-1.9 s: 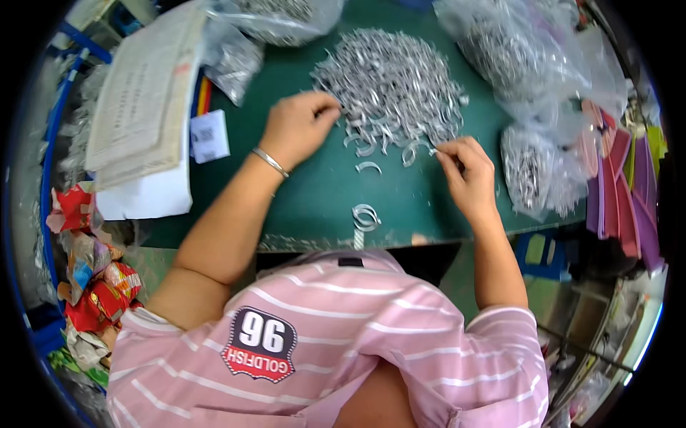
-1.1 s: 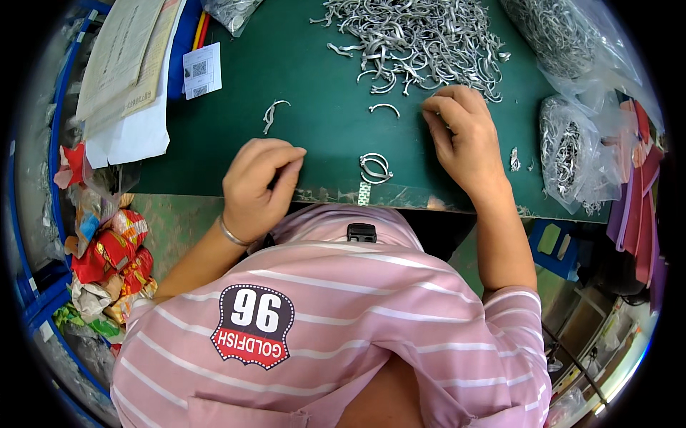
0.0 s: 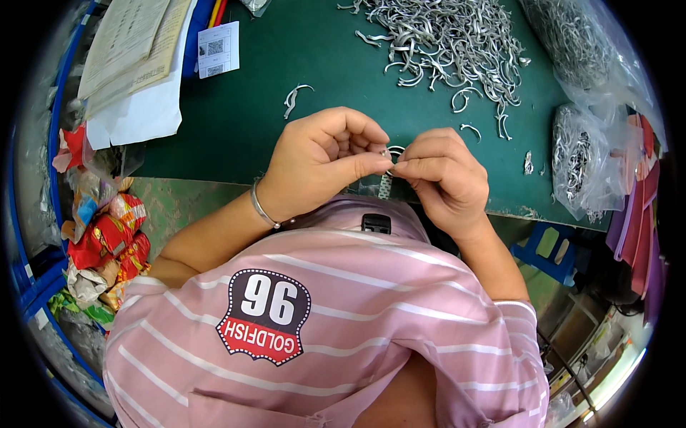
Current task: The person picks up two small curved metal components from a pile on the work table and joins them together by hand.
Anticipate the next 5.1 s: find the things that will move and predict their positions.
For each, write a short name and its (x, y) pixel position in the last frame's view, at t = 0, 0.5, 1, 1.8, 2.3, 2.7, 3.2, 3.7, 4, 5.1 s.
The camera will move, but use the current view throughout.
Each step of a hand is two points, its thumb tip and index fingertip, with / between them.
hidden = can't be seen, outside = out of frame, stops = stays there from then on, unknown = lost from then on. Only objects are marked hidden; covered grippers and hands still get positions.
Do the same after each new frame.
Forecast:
curved silver metal piece: (454, 101) (454, 101) (454, 101) (458, 111) (426, 137) (424, 136) (499, 140) hidden hidden hidden
left hand: (383, 162)/(382, 142) (374, 155)/(380, 142) (384, 176)/(394, 140) (385, 160)/(388, 124) (418, 147)/(420, 110) (415, 149)/(419, 122) (382, 115)/(386, 105) (377, 115)/(378, 102) (381, 115)/(382, 103) (411, 131)/(418, 101)
right hand: (401, 169)/(401, 165) (412, 166)/(416, 150) (417, 166)/(418, 156) (461, 130)/(460, 129) (425, 153)/(426, 151) (419, 157)/(420, 148) (489, 154)/(494, 154) (576, 160)/(579, 155) (496, 137)/(501, 132) (469, 106)/(471, 106)

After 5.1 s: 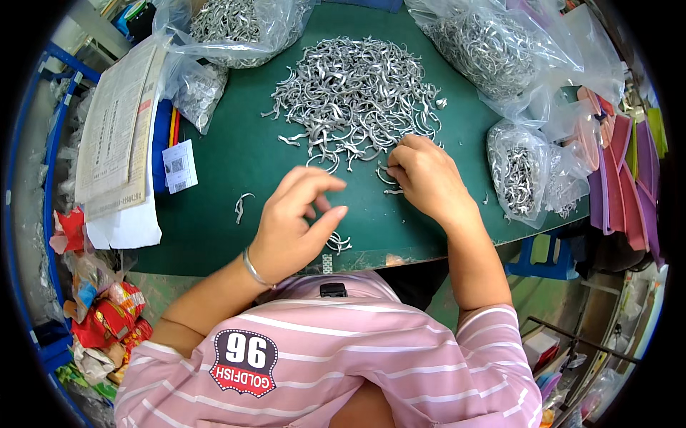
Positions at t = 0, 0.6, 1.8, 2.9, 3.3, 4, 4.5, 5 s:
curved silver metal piece: (442, 103) (442, 103) (442, 103) (426, 68) (404, 90) (429, 11) (421, 2) hidden
left hand: (338, 211)/(336, 186) (334, 148)/(338, 140) (305, 166)/(309, 136) unknown
right hand: (395, 168)/(397, 167) (383, 141)/(381, 132) (442, 111)/(438, 100) (421, 71)/(423, 65) (400, 94)/(398, 85) (435, 18)/(432, 15) outside outside

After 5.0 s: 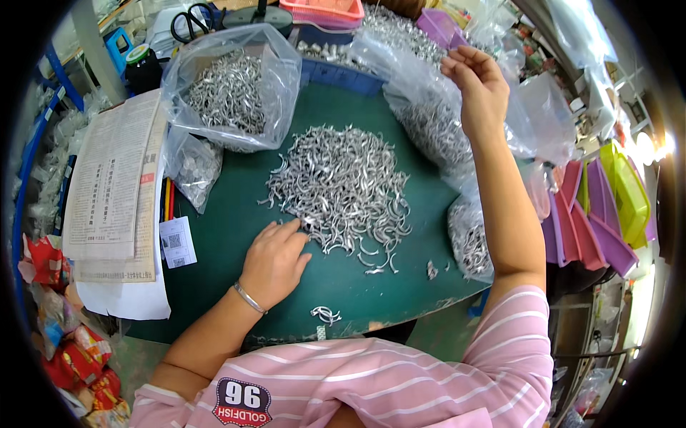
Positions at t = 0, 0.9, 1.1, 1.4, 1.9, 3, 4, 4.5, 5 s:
curved silver metal piece: (374, 271) (374, 271) (374, 266) (377, 267) (363, 282) (241, 274) hidden hidden hidden
curved silver metal piece: hidden hidden hidden hidden hidden (369, 264) (243, 271) hidden hidden
curved silver metal piece: hidden hidden hidden hidden hidden hidden (369, 257) (353, 302) (334, 307)
left hand: (306, 256)/(305, 239) (309, 309)/(317, 283) (319, 319)/(325, 298) (334, 312)/(334, 298) (334, 302)/(336, 291) (235, 273)/(234, 269) (230, 274)/(230, 270) (333, 305)/(338, 297) (322, 306)/(328, 304)
right hand: (458, 69)/(456, 53) (389, 269)/(388, 261) (376, 278)/(377, 272) (383, 273)/(385, 269) (371, 286)/(368, 287) (374, 272)/(372, 270) (378, 257)/(378, 254) (348, 305)/(359, 279) (388, 279)/(392, 276)

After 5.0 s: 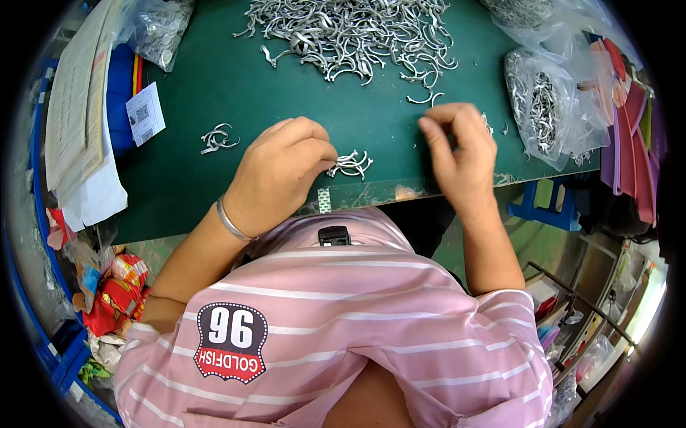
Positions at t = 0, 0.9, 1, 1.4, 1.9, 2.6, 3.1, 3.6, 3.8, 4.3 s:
curved silver metal piece: (419, 101) (357, 154) hidden hidden hidden hidden hidden hidden hidden hidden
curved silver metal piece: hidden (416, 100) (414, 102) (407, 115) (351, 150) hidden hidden hidden hidden hidden
curved silver metal piece: hidden hidden hidden hidden (415, 80) (348, 130) (336, 136) (202, 116) (205, 129) (204, 130)
curved silver metal piece: hidden hidden hidden hidden hidden hidden hidden (403, 97) (385, 112) (384, 116)
left hand: (326, 162)/(333, 157) (339, 156)/(347, 146) (337, 152)/(343, 143) (339, 152)/(347, 138) (336, 152)/(345, 141) (339, 147)/(334, 129) (334, 146)/(333, 121) (205, 123)/(206, 105) (201, 131)/(204, 117) (201, 133)/(207, 118)
right hand: (422, 127)/(428, 122) (412, 132)/(410, 119) (429, 113)/(427, 101) (413, 122)/(407, 123) (424, 88)/(422, 76) (359, 153)/(359, 139) (411, 87)/(416, 75) (409, 95)/(406, 83) (395, 109)/(389, 98) (396, 115)/(389, 107)

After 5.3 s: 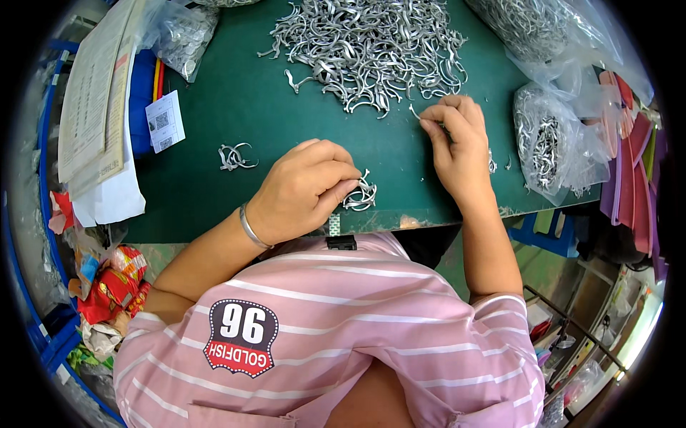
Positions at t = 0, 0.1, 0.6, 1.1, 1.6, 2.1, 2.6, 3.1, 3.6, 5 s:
curved silver metal piece: (414, 111) (411, 125) (370, 173) hidden hidden hidden hidden hidden hidden hidden
curved silver metal piece: hidden hidden (437, 117) (364, 164) (365, 172) hidden hidden hidden hidden hidden
curved silver metal piece: hidden hidden hidden (408, 129) (408, 129) (410, 125) (409, 134) (370, 173) (367, 185) hidden
curved silver metal piece: hidden hidden hidden (415, 123) (415, 123) (415, 123) (415, 123) (407, 140) (394, 149) hidden
left hand: (349, 182)/(355, 176) (349, 178)/(352, 167) (352, 173)/(356, 167) (348, 167)/(349, 163) (355, 184)/(357, 163) (349, 182)/(351, 177) (350, 178)/(354, 165) (354, 179)/(355, 172) (353, 190)/(356, 184) (353, 181)/(350, 168)
right hand: (426, 123)/(427, 117) (419, 135)/(420, 133) (446, 121)/(441, 113) (370, 169)/(372, 157) (375, 183)/(376, 175) (415, 136)/(423, 135) (421, 144)/(424, 138) (417, 146)/(416, 131) (403, 162)/(396, 151) (394, 145)/(399, 138)

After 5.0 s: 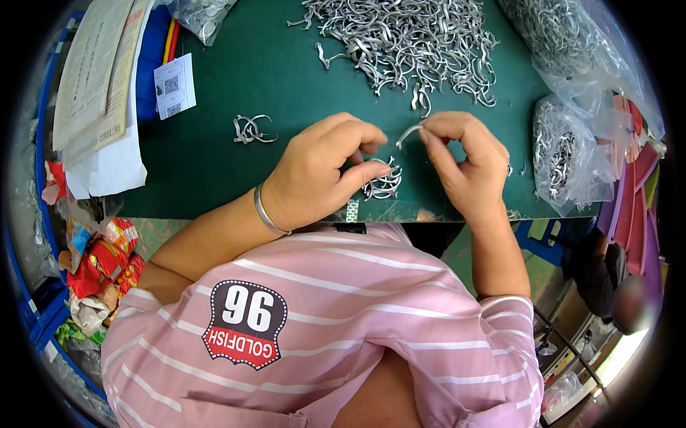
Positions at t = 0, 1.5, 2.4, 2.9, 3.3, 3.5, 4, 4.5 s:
curved silver metal piece: hidden hidden (397, 156) (567, 153) hidden hidden hidden hidden
curved silver metal piece: hidden hidden hidden (422, 99) (422, 99) (423, 97) (427, 99) (423, 123)
left hand: (377, 168)/(377, 154) (374, 175)/(378, 171) (368, 162)/(373, 154) (370, 168)/(378, 150) (371, 157)/(377, 141) (369, 152)/(375, 137) stops
right hand: (423, 136)/(430, 130) (425, 108)/(429, 102) (393, 166)/(404, 145) (567, 152)/(572, 152) (517, 126)/(521, 116) (436, 116)/(437, 101) (440, 115)/(444, 111) (432, 92)/(436, 87)

